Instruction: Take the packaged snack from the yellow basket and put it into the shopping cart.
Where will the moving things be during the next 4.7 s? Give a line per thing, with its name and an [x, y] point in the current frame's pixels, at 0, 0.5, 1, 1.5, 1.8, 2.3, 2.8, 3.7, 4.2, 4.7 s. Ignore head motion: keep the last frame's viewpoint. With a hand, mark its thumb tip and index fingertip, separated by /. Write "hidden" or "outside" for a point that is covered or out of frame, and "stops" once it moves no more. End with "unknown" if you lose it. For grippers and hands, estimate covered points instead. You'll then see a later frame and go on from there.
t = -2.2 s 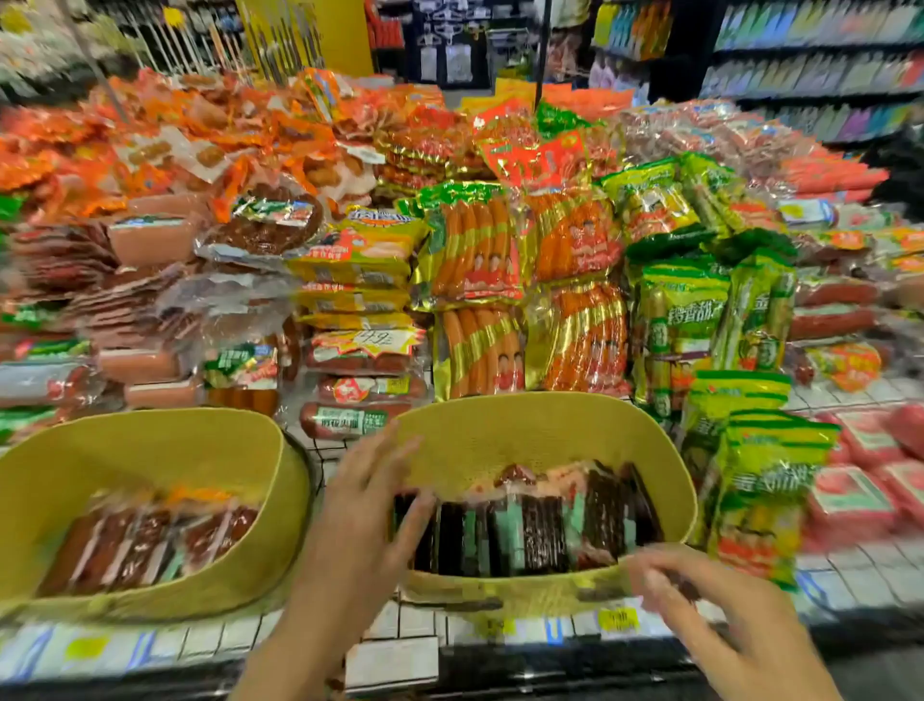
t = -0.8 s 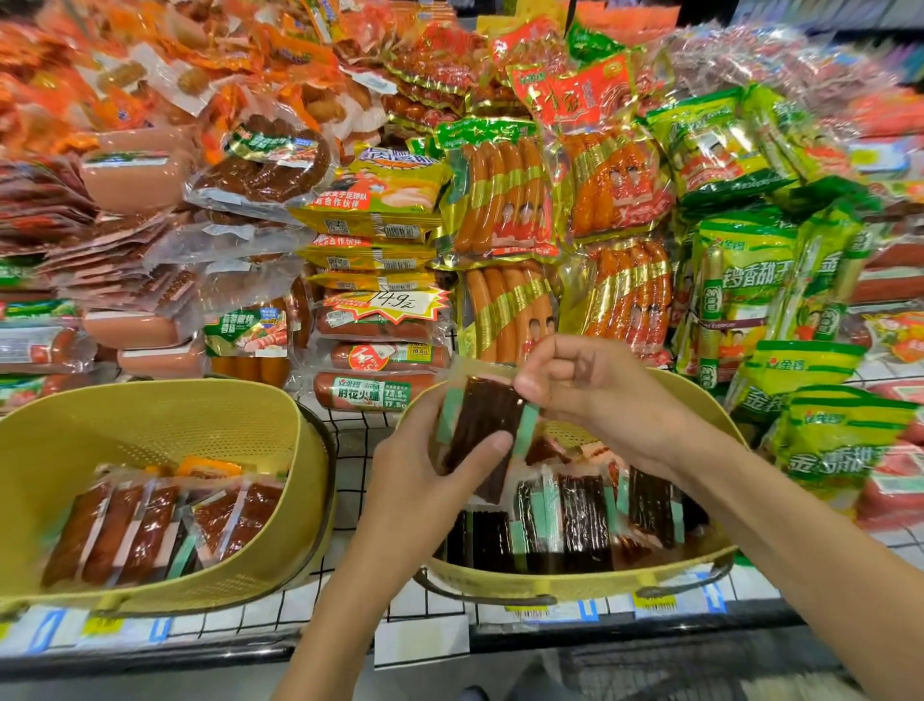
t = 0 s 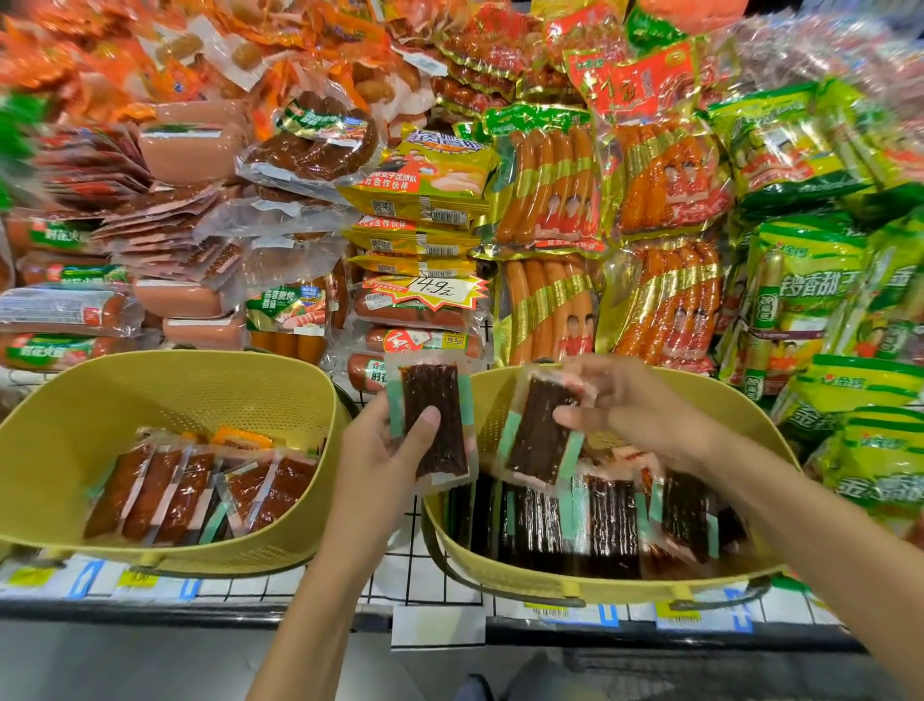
bunch of dark snack-stick packets with green edges: [432, 419] [482, 426] [494, 423] [484, 432] [465, 431] [485, 436] [445, 435] [539, 431] [573, 429] [593, 449]
left hand: [435, 409]/[442, 388] [493, 417]/[487, 406] [505, 406]/[504, 402] [501, 423]/[494, 405] [481, 426]/[477, 405] [493, 403]/[496, 409] [462, 423]/[453, 413] [564, 429]/[551, 416] [592, 409]/[588, 388] [573, 419]/[596, 408]
right hand: [550, 421]/[546, 396] [593, 509]/[596, 471] [626, 401]/[619, 385] [534, 409]/[552, 403] [530, 526]/[529, 456] [568, 420]/[551, 388] [548, 498]/[558, 464] [690, 511]/[642, 471] [587, 408]/[562, 395] [636, 436]/[561, 410]

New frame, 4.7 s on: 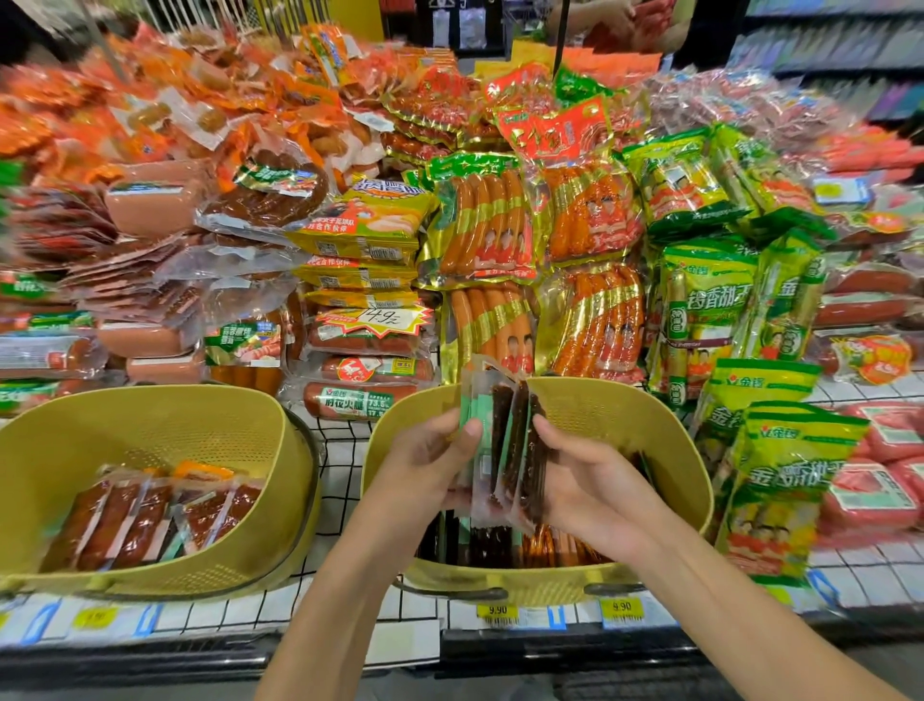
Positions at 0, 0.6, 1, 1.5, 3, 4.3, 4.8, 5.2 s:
bunch of dark snack-stick packets with green edges: [502, 448] [541, 445] [692, 544] outside outside outside hidden hidden
left hand: [481, 422]/[507, 413] [536, 437]/[541, 416] [667, 533]/[693, 527] outside outside outside [399, 618]/[435, 579] [393, 506]/[394, 464]
right hand: [527, 431]/[478, 417] [585, 434]/[524, 414] [740, 538]/[671, 496] outside outside outside [601, 538]/[588, 507] [487, 536]/[470, 473]

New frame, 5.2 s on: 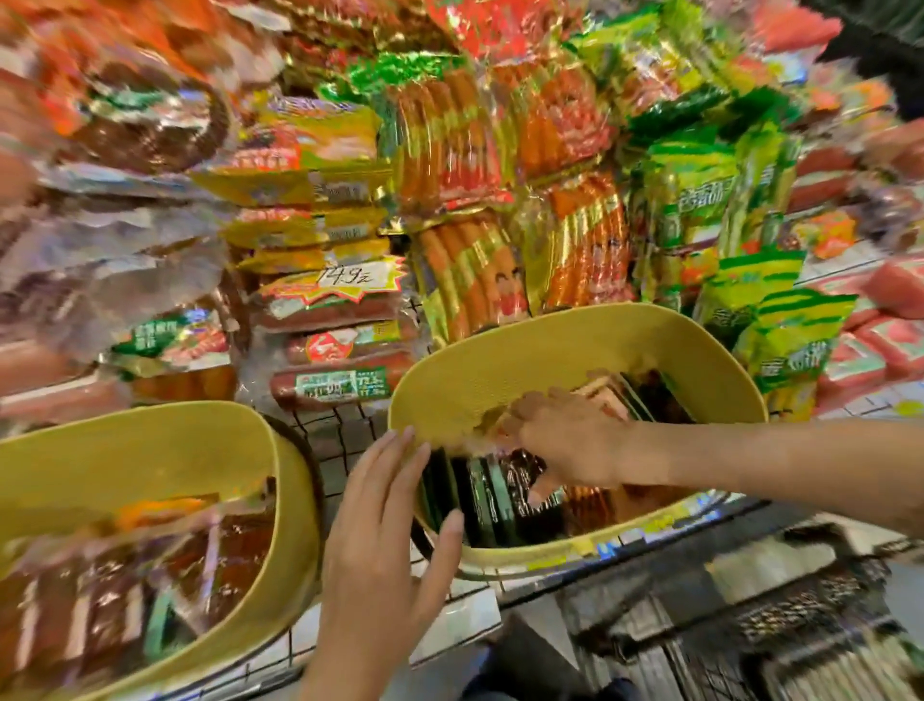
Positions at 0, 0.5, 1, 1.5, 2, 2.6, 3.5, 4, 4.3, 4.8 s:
bunch of dark snack-stick packets with green edges: [523, 489] [443, 407] [399, 424] [447, 410] [355, 420] [404, 413] [329, 432] [368, 426] [332, 437] [322, 434]
left hand: [456, 498]/[429, 446] [484, 418]/[458, 374] [412, 424]/[423, 403] [413, 378]/[456, 373] [376, 413]/[364, 382] [371, 376]/[412, 378] [354, 422]/[325, 395] [406, 424]/[391, 397] [361, 429]/[345, 401] [349, 422]/[330, 398]
right hand: [526, 491]/[487, 430] [457, 385]/[451, 371] [503, 443]/[501, 423] [456, 346]/[453, 331] [464, 478]/[473, 476] [442, 374]/[437, 374] [489, 385]/[506, 395] [390, 412]/[410, 426] [441, 415]/[478, 445] [504, 364]/[508, 384]

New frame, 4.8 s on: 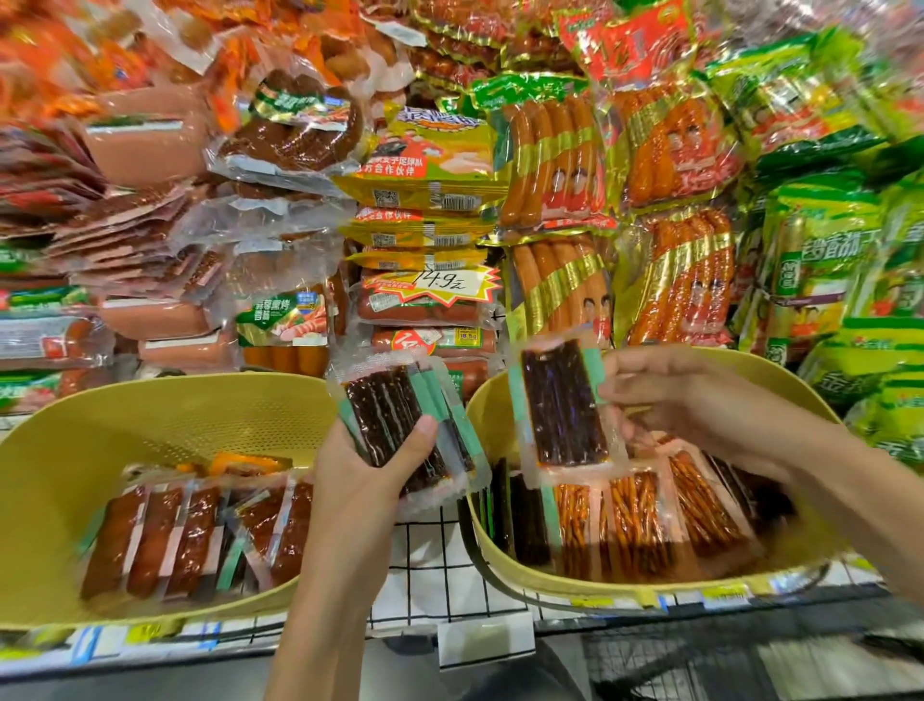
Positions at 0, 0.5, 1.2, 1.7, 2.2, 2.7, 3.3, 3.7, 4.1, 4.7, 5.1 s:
bunch of dark snack-stick packets with green edges: [407, 429] [399, 438] [457, 426] [566, 441] [621, 457] [633, 465] outside outside outside outside outside
left hand: [436, 423]/[416, 396] [407, 433]/[403, 404] [483, 418]/[463, 382] [588, 425]/[562, 387] [604, 441]/[642, 413] [600, 470]/[622, 422] outside outside outside outside outside
right hand: [591, 394]/[590, 414] [498, 461]/[535, 493] [640, 397]/[614, 391] [594, 424]/[602, 405] [648, 453]/[569, 422] [716, 484]/[646, 422] outside outside outside outside outside

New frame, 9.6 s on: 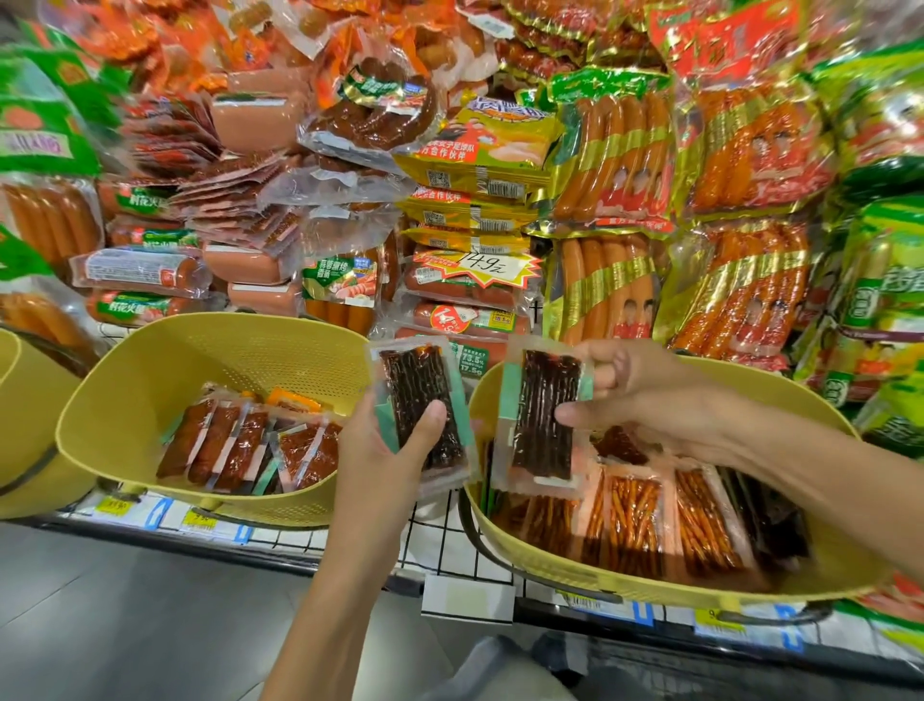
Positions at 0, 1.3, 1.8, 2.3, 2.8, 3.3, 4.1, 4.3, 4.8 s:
bunch of dark snack-stick packets with green edges: [423, 412] [388, 425] [390, 432] [382, 438] [646, 381] [603, 390] [548, 392] [555, 386] [643, 423]
left hand: [445, 399]/[434, 362] [405, 417]/[399, 388] [411, 421]/[404, 390] [401, 429]/[387, 389] [675, 375]/[658, 355] [623, 397]/[612, 360] [566, 399]/[562, 364] [574, 388]/[564, 347] [664, 398]/[659, 371]
right hand: [560, 429]/[538, 376] [549, 418]/[535, 414] [481, 415]/[496, 439] [516, 442]/[520, 454] [679, 346]/[680, 362] [749, 455]/[747, 482] [705, 427]/[710, 412] [814, 342]/[782, 332] [646, 422]/[608, 392]

